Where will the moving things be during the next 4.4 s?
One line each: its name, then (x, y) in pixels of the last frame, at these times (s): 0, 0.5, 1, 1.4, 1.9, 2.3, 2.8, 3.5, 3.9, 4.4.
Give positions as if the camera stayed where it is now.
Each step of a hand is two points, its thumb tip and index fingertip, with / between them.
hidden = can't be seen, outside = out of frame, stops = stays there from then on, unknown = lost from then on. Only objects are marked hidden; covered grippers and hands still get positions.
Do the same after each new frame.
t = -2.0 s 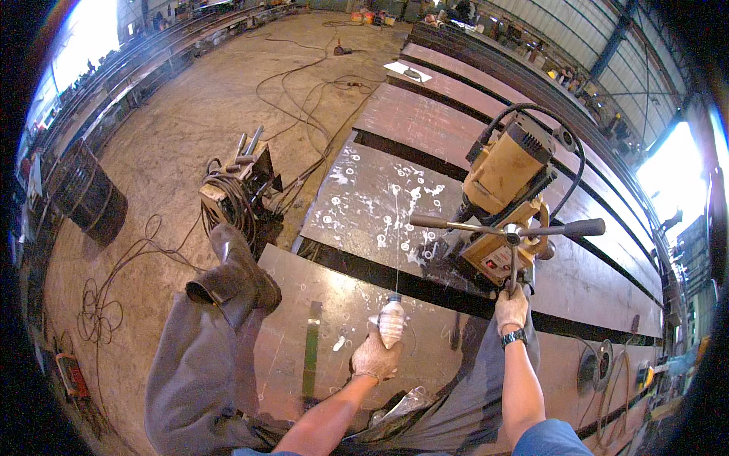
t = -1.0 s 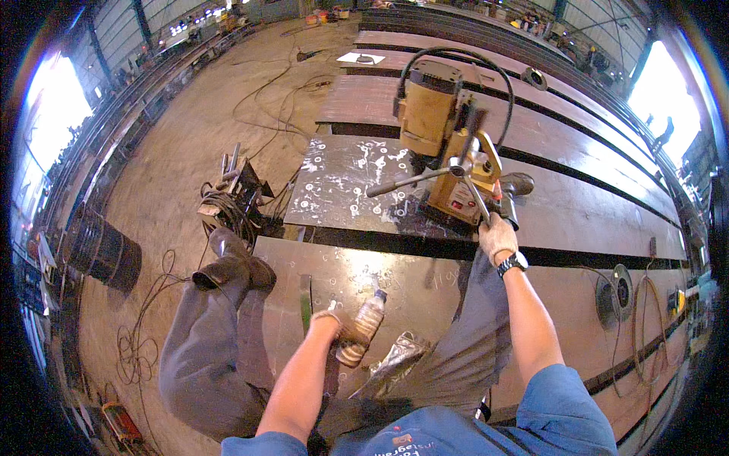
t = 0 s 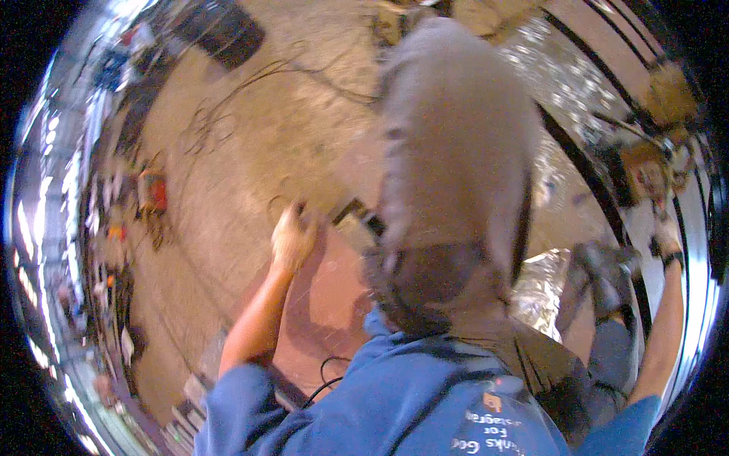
yellow magnetic drill press: (658, 137) (651, 132) (650, 130) (646, 122) (640, 136) (654, 164) (655, 170) (654, 155) (646, 143) (650, 150)
silver foil-wrapped cushion: (540, 291) (540, 291) (540, 291) (540, 291) (540, 291) (471, 293) (428, 321) (401, 324) (412, 335) (427, 342)
left hand: (316, 218)/(298, 206) (325, 328)/(311, 308) (320, 334)/(306, 317) (321, 336)/(307, 321) (396, 309)/(378, 300) (400, 338)/(380, 334) (379, 340)/(361, 339) (340, 309)/(329, 305) (326, 296)/(316, 291) (228, 272)/(218, 268)
right hand: (652, 210)/(654, 210) (644, 212)/(647, 226) (648, 218)/(652, 240) (665, 222)/(669, 232) (625, 188)/(632, 198) (599, 190)/(606, 198) (656, 240)/(660, 250) (664, 231)/(667, 243) (664, 211)/(670, 218) (655, 190)/(656, 185)

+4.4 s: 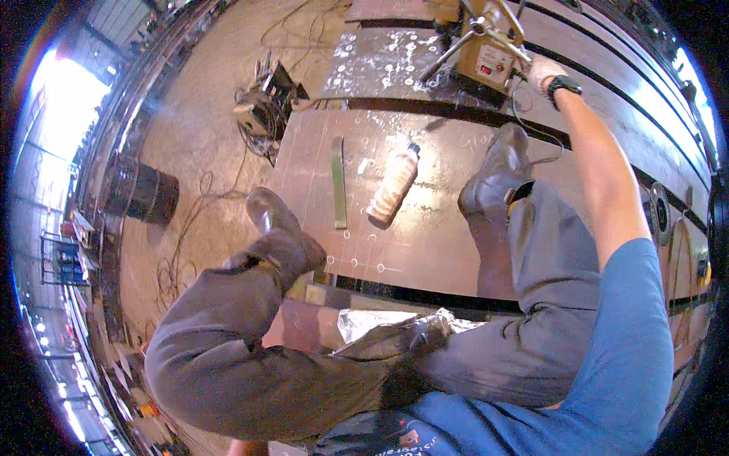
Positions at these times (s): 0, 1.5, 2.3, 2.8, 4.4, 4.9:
yellow magnetic drill press: (487, 34) (470, 20) (483, 24) (488, 23) (469, 51) (484, 44)
green metal strip: (338, 182) (328, 168) (314, 137) hidden (296, 150) (296, 150)
left hand: (232, 360)/(225, 363) (329, 196)/(318, 199) (318, 168)/(310, 169) (450, 58)/(438, 65) (421, 29)/(431, 22) (444, 53)/(439, 52)
right hand: (518, 57)/(519, 54) (448, 93)/(456, 86) (477, 86)/(485, 85) (436, 83)/(445, 79) (473, 20)/(477, 18) (492, 33)/(496, 33)

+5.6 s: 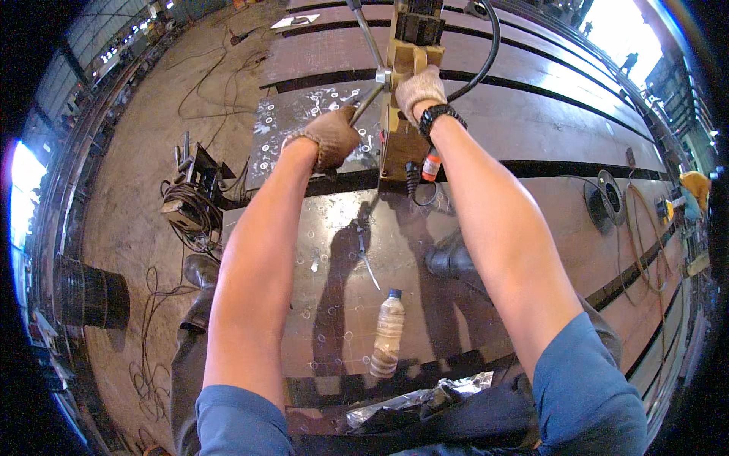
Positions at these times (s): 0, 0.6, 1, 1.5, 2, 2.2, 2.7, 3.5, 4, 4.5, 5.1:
yellow magnetic drill press: (412, 85) (431, 129) (443, 145) (414, 152) (404, 175) (418, 174) (393, 181) (378, 156) (373, 147) (383, 151) (378, 153)
left hand: (353, 134)/(352, 124) (364, 220)/(362, 202) (431, 252)/(415, 248) (381, 272)/(368, 263) (500, 208)/(453, 184) (418, 128)/(372, 123) (344, 183)/(329, 178) (253, 186)/(260, 192) (254, 204)/(263, 214) (276, 216)/(285, 228) (289, 159)/(262, 128)
right hand: (396, 95)/(407, 90) (418, 136)/(438, 137) (449, 161)/(458, 138) (445, 275)/(458, 254) (508, 219)/(505, 207) (452, 265)/(460, 260) (516, 196)/(513, 191) (437, 249)/(449, 228) (411, 217)/(447, 196) (439, 238)/(443, 227) (462, 237)/(473, 235)

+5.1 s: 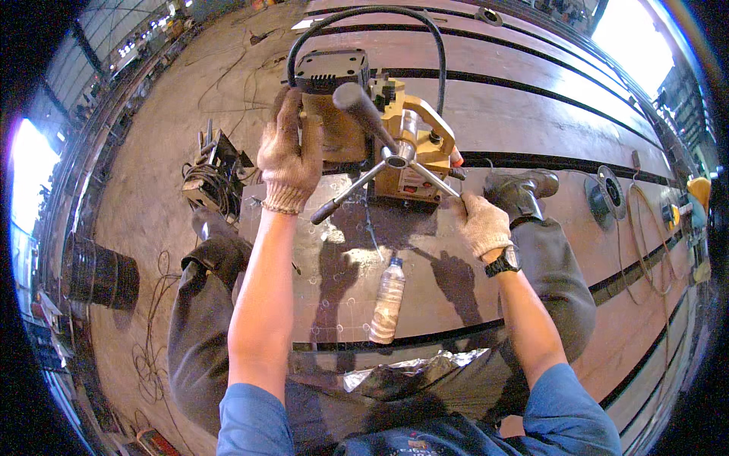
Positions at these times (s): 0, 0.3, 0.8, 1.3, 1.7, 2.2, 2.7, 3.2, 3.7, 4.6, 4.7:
left hand: (310, 119)/(292, 95) (339, 206)/(335, 199) (406, 244)/(402, 248) (413, 194)/(408, 203) (425, 188)/(418, 193) (429, 189)/(420, 188) (427, 189)/(417, 189) (268, 164)/(287, 182) (331, 99)/(293, 103) (329, 103)/(302, 101) (325, 103)/(301, 103)
right hand: (454, 203)/(466, 205) (456, 194)/(470, 195) (468, 198)/(480, 192) (466, 195)/(481, 191) (468, 196)/(484, 193) (471, 195)/(485, 191) (469, 192)/(483, 188) (472, 184)/(481, 162) (367, 311)/(396, 295) (384, 233)/(396, 229) (374, 222)/(380, 228)

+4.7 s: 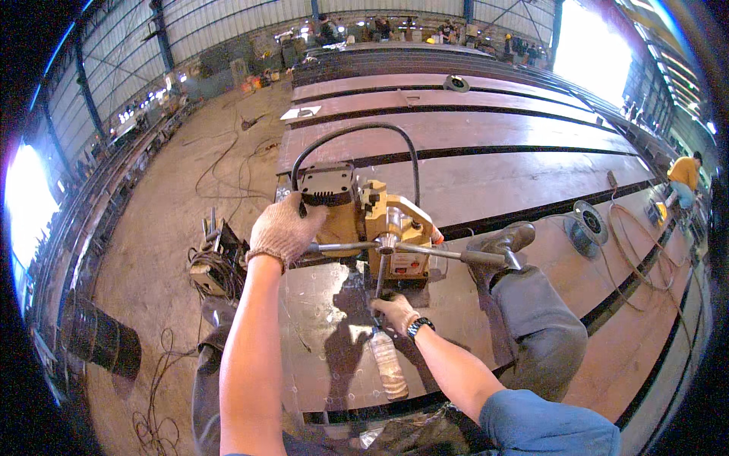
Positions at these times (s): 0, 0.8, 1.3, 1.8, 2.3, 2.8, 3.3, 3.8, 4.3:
left hand: (323, 209)/(302, 207) (308, 206)/(288, 205) (314, 193)/(290, 202) (305, 197)/(285, 205) (297, 200)/(277, 212) (300, 198)/(286, 208) (295, 202)/(282, 211) (292, 203)/(281, 210) (290, 207)/(275, 215)

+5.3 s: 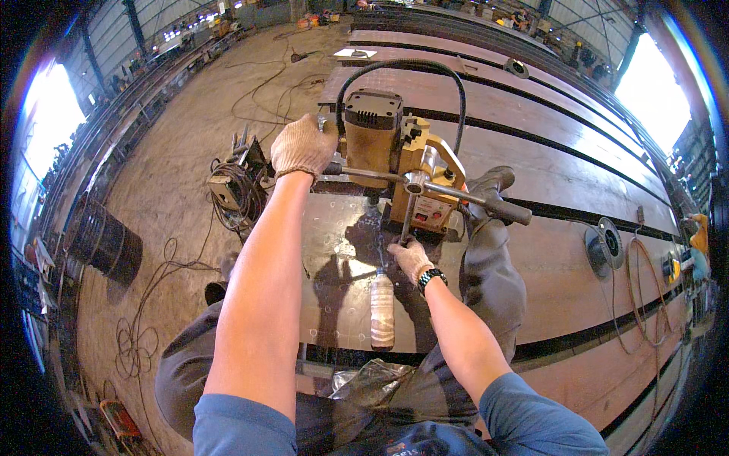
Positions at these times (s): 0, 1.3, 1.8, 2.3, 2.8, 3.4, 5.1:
yellow magnetic drill press: (401, 162) (406, 159) (399, 161) (403, 149) (397, 160) (383, 156) (398, 155)
green metal strip: (304, 241) (304, 241) (304, 241) (304, 241) (304, 241) (275, 245) (311, 274)
left hand: (331, 123)/(313, 131) (323, 119)/(309, 130) (483, 148)/(496, 136) (439, 239)/(427, 242) (395, 238)/(381, 237) (284, 282)/(278, 281) (309, 181)/(308, 175)
right hand: (391, 247)/(397, 246) (398, 245)/(405, 243) (547, 246)/(556, 222) (461, 249)/(476, 248) (438, 253)/(454, 250) (408, 253)/(419, 247) (463, 242)/(472, 235)

